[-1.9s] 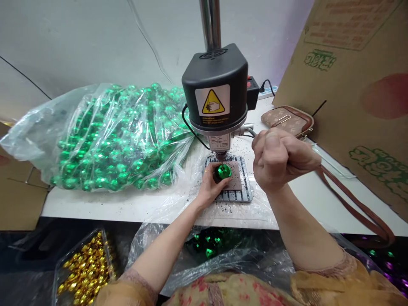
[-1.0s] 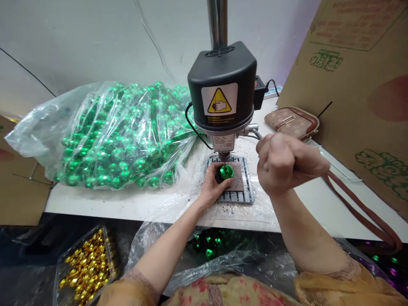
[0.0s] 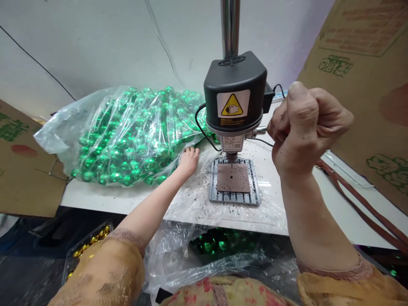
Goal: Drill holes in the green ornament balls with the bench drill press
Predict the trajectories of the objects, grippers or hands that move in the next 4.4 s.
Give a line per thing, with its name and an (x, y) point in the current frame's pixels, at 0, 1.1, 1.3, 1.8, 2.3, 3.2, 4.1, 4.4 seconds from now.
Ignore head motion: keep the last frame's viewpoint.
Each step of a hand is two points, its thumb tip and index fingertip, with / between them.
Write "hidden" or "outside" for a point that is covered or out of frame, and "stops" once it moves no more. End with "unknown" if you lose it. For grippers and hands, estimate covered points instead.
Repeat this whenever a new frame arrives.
green ornament ball: hidden (223, 169) (227, 172) (233, 173) (233, 173) (233, 173) hidden hidden
left hand: (194, 159)/(197, 154) (227, 173)/(221, 161) (230, 176)/(224, 164) (237, 178)/(232, 165) (237, 178)/(231, 166) (238, 179)/(231, 166) (218, 201)/(219, 195) (200, 156)/(205, 154)
right hand: (289, 87)/(286, 131) (272, 108)/(271, 131) (294, 96)/(277, 132) (283, 98)/(279, 133) (284, 129)/(286, 162) (270, 156)/(286, 177) (287, 101)/(285, 141) (288, 102)/(286, 142)

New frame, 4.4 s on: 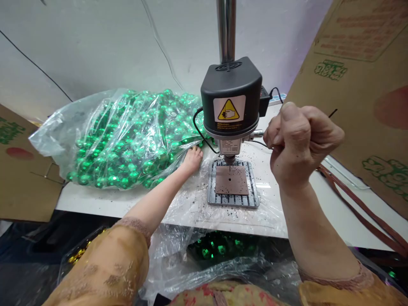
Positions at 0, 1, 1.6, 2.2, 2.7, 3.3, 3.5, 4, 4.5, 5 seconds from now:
green ornament ball: hidden (221, 169) (230, 175) (231, 177) (231, 176) (231, 176) (226, 188) hidden hidden hidden
left hand: (199, 158)/(204, 157) (221, 171)/(216, 164) (234, 181)/(227, 167) (236, 182)/(229, 169) (236, 183)/(229, 169) (236, 182)/(228, 169) (234, 196)/(227, 183) (204, 157)/(208, 157) unknown
right hand: (283, 108)/(282, 146) (285, 115)/(280, 149) (285, 115)/(284, 150) (280, 136)/(284, 165) (272, 149)/(286, 173) (274, 137)/(282, 168) (279, 101)/(281, 143) (283, 106)/(281, 144) (284, 107)/(284, 146) (287, 110)/(283, 146)

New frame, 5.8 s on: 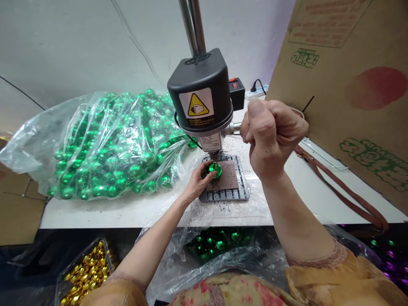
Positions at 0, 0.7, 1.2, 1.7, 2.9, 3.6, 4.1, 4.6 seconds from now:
green ornament ball: hidden hidden hidden hidden hidden hidden (192, 147) (203, 167)
left hand: (217, 170)/(214, 162) (218, 172)/(214, 164) (224, 175)/(218, 164) (225, 175)/(218, 164) (223, 175)/(215, 166) (196, 149)/(198, 148) (197, 151)/(191, 142) (196, 164)/(197, 159)
right hand: (252, 103)/(255, 141) (241, 72)/(254, 117) (248, 95)/(251, 138) (251, 128)/(262, 158) (243, 80)/(255, 126) (248, 87)/(256, 132) (246, 89)/(256, 132) (252, 95)/(255, 134)

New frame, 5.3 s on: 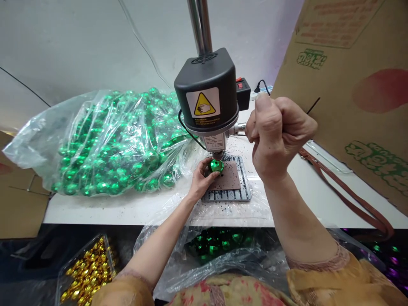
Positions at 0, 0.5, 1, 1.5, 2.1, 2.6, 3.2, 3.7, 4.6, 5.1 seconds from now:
green ornament ball: (217, 166) (221, 169) (223, 171) (222, 172) (222, 172) (223, 173) hidden hidden hidden hidden
green ornament ball: hidden hidden hidden hidden hidden hidden hidden hidden (207, 168) (217, 169)
left hand: (220, 171)/(212, 159) (225, 176)/(217, 163) (227, 178)/(218, 165) (227, 178)/(219, 165) (228, 178)/(220, 165) (228, 178)/(219, 165) (200, 179)/(203, 177) (185, 159)/(185, 153) (201, 163)/(204, 160) (221, 173)/(214, 162)
right hand: (262, 94)/(263, 139) (258, 95)/(262, 140) (258, 100)/(260, 139) (259, 124)/(264, 156) (255, 141)/(266, 165) (258, 127)/(263, 159) (259, 83)/(262, 128) (257, 84)/(262, 129) (260, 90)/(259, 131) (262, 96)/(258, 133)

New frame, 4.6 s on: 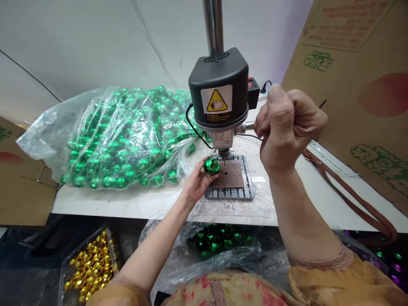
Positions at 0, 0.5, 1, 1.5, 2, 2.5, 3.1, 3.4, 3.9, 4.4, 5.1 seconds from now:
green ornament ball: (212, 166) (221, 167) (226, 170) (226, 170) (226, 170) (226, 170) hidden hidden hidden hidden hidden
green ornament ball: hidden hidden hidden hidden hidden hidden hidden hidden (197, 146) (214, 165) (226, 169)
left hand: (206, 160)/(208, 158) (225, 171)/(218, 160) (233, 175)/(224, 163) (233, 176)/(224, 163) (233, 175)/(224, 163) (234, 175)/(224, 163) (210, 194)/(212, 189) (197, 150)/(201, 149) (200, 151)/(199, 143) (216, 166)/(213, 158) (230, 175)/(223, 162)
right hand: (272, 87)/(268, 128) (275, 93)/(267, 130) (271, 94)/(268, 133) (269, 125)/(273, 154) (262, 139)/(275, 161) (265, 132)/(271, 161) (272, 77)/(270, 122) (271, 77)/(271, 124) (268, 84)/(271, 128) (271, 89)/(265, 127) (264, 97)/(254, 123)

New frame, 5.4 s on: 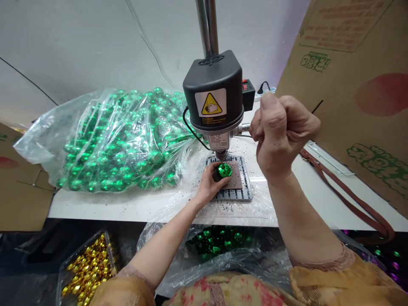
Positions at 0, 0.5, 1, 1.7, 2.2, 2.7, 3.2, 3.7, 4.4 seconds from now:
green ornament ball: (224, 171) (225, 172) (224, 172) (224, 171) (224, 271) hidden hidden hidden hidden
drill press feed lever: (247, 128) (248, 131) (249, 134) (246, 131) (245, 131) (243, 131) (245, 131) (244, 136) (245, 146)
clear plastic bag of green balls: (119, 142) (119, 142) (119, 142) (119, 142) (119, 142) (119, 143) (121, 142) (110, 146) (100, 158)
left hand: (230, 177)/(222, 164) (230, 177)/(222, 165) (230, 177)/(223, 164) (230, 175)/(221, 164) (211, 217)/(204, 204) (179, 173)/(181, 168) (166, 164)/(154, 153) (161, 164)/(166, 165) (170, 156)/(172, 158)
right hand: (265, 98)/(264, 135) (264, 128)/(270, 156) (260, 142)/(271, 164) (264, 113)/(264, 148) (263, 76)/(267, 118) (264, 81)/(264, 125) (263, 87)/(265, 130) (263, 87)/(262, 129) (263, 85)/(261, 128)

